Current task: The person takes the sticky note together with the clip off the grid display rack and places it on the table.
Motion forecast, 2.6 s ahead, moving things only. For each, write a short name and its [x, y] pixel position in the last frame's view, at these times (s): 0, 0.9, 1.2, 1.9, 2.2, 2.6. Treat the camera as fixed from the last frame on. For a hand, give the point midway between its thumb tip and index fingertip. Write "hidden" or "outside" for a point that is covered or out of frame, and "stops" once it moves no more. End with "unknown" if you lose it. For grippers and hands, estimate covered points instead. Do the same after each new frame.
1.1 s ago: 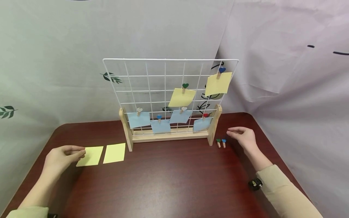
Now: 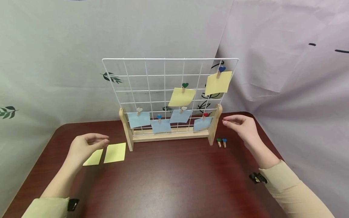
left hand: [103, 141] [124, 137] [131, 135] [148, 127] [153, 120] unknown
right hand: [223, 121] [214, 119] [211, 116] [204, 109] [199, 106] unknown

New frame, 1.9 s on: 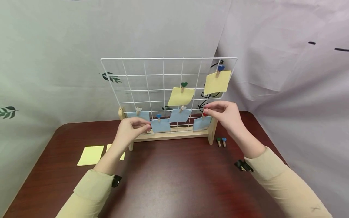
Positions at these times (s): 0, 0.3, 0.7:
left hand: [147, 126] [153, 120] unknown

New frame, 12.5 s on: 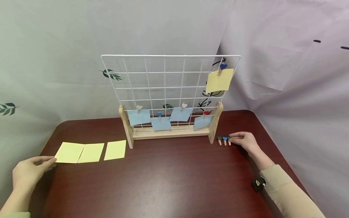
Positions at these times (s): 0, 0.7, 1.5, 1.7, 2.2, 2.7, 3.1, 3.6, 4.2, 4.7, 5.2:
left hand: [46, 160] [45, 162] [45, 163] [42, 162] [54, 154] [78, 147] [93, 144] [113, 142] [139, 136] [156, 126] [174, 115]
right hand: [229, 139] [229, 139] [230, 138] [231, 137] [231, 132] [231, 123] [233, 119] [230, 116] [227, 112] [227, 106] [229, 94]

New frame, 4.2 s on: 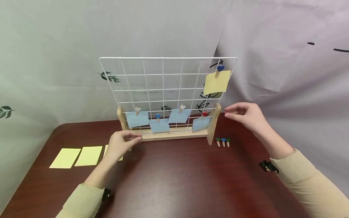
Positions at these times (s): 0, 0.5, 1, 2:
left hand: [137, 138] [155, 128] [173, 116] unknown
right hand: [225, 113] [224, 107] [226, 95] unknown

